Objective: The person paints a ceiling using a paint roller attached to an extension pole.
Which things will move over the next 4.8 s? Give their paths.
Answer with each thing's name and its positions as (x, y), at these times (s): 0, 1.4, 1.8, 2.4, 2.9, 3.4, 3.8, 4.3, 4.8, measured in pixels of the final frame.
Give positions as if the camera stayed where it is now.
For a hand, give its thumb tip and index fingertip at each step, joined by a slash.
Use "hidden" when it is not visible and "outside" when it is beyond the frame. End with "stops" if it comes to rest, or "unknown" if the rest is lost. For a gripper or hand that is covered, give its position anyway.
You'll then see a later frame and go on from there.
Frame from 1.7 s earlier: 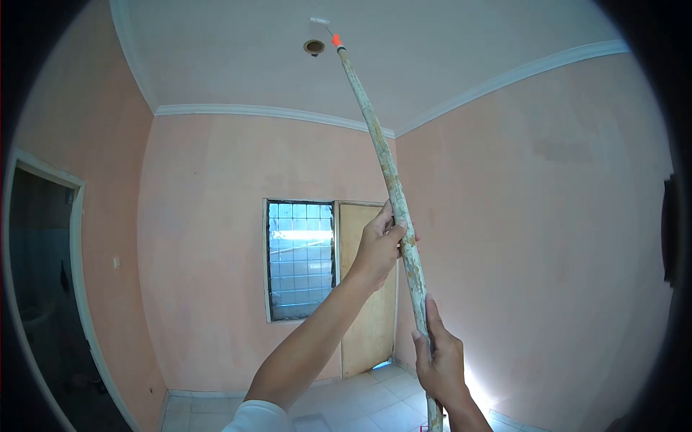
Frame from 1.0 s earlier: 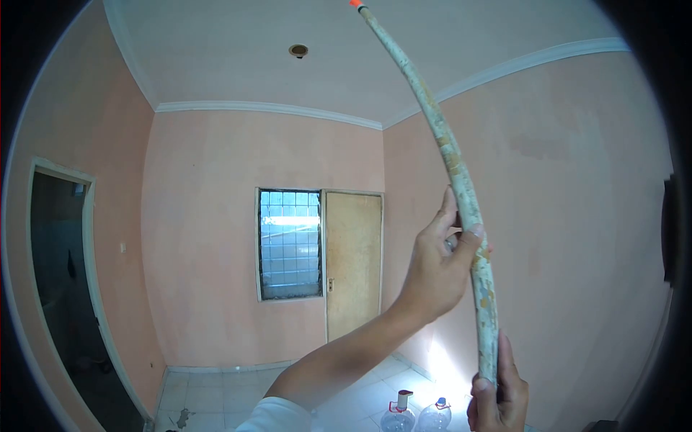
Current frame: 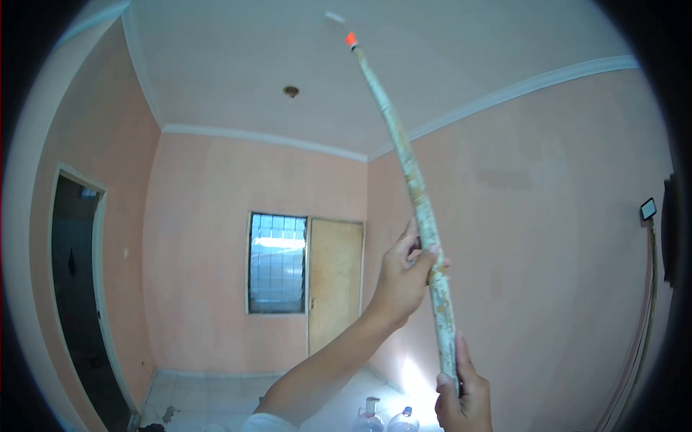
paint roller on bamboo extension pole: (426, 219) (413, 214) (415, 216) (396, 220) (388, 214) (365, 215) (359, 222) (390, 221) (394, 208)
left hand: (440, 248)/(424, 217) (415, 225)/(412, 212) (415, 226)/(414, 214) (396, 225)/(396, 217) (396, 222)/(395, 209) (378, 229)/(381, 214) (373, 238)/(375, 221) (400, 230)/(398, 215) (399, 214)/(398, 204)
right hand: (444, 378)/(461, 335) (436, 305)/(442, 275) (439, 304)/(443, 276) (414, 285)/(417, 265) (412, 292)/(416, 270) (391, 332)/(405, 299) (385, 346)/(400, 311) (420, 313)/(424, 285) (424, 281)/(425, 257)

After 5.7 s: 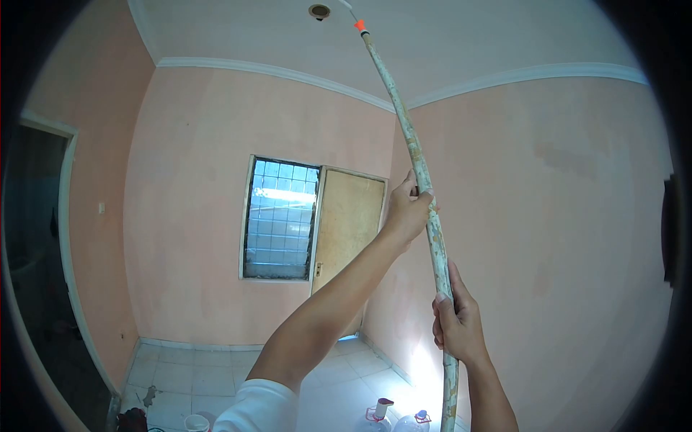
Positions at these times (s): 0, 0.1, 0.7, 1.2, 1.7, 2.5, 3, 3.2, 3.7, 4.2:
paint roller on bamboo extension pole: (422, 173) (417, 175) (411, 181) (401, 185) (398, 182) (394, 186) stops
left hand: (431, 191)/(423, 171) (427, 192)/(422, 172) (417, 197)/(411, 177) (409, 203)/(399, 182) (404, 197)/(396, 179) (398, 200)/(391, 183) (395, 201)/(388, 184) stops
right hand: (441, 296)/(448, 264) (435, 296)/(443, 263) (429, 295)/(434, 261) (413, 287)/(421, 261) (405, 272)/(415, 249) (396, 265)/(405, 248) (392, 262)/(400, 246) stops

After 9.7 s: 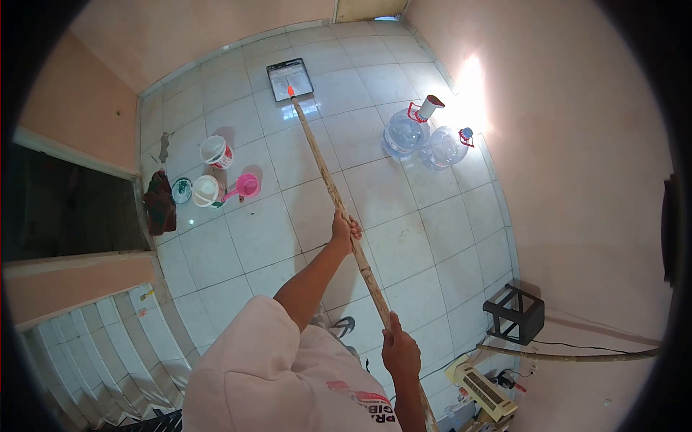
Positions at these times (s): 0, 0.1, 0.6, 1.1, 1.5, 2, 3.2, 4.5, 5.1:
paint roller on bamboo extension pole: (337, 201) (338, 203) (361, 249) (354, 242) (349, 237) (330, 203) (339, 243) (346, 249) (349, 261)
left hand: (337, 207)/(349, 218) (338, 210)/(350, 221) (360, 255)/(373, 266) (351, 247)/(364, 258) (348, 245)/(362, 257) (330, 208)/(342, 218) (336, 248)/(349, 260) (345, 254)/(358, 267) (349, 266)/(361, 279)
right hand: (386, 333)/(394, 315) (387, 335)/(395, 318) (409, 378)/(417, 361) (397, 365)/(405, 350) (394, 367)/(402, 350) (376, 326)/(384, 309) (381, 366)/(389, 351) (390, 375)/(398, 359) (392, 388)/(400, 372)

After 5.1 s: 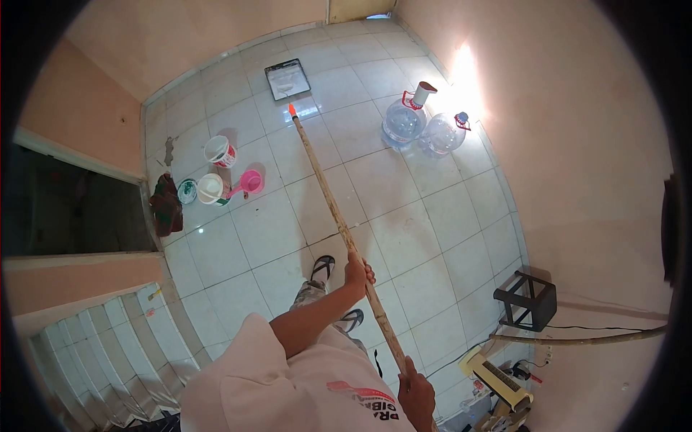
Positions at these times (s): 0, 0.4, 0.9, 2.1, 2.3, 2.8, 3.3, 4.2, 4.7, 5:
right hand: (401, 377)/(409, 358) (394, 358)/(401, 341) (397, 373)/(406, 354) unknown

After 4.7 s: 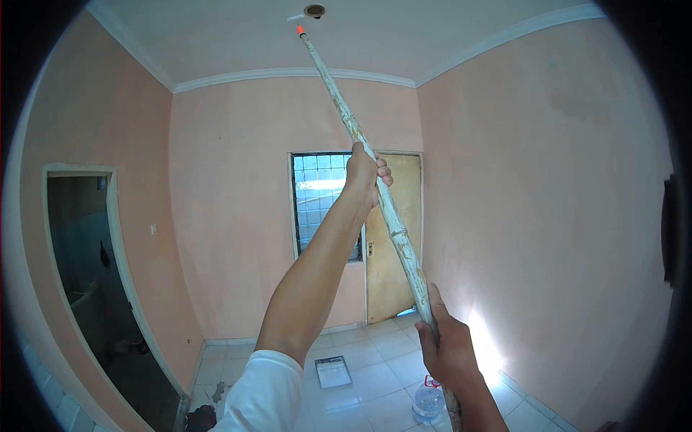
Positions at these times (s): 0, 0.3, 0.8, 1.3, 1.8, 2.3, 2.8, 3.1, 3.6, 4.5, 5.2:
paint roller on bamboo extension pole: (357, 134) (358, 133) (360, 128) (363, 127) (361, 130) (411, 155) hidden hidden hidden hidden (374, 105)
left hand: (355, 142)/(374, 155) (355, 140)/(373, 153) (357, 138)/(373, 151) (362, 139)/(377, 152) (362, 138)/(379, 151) (407, 147)/(433, 170) (618, 107)/(639, 137) unknown
right hand: (421, 327)/(433, 283) (420, 329)/(433, 283) (423, 333)/(436, 288) (422, 340)/(437, 293) (420, 320)/(435, 269) (471, 338)/(482, 279) unknown

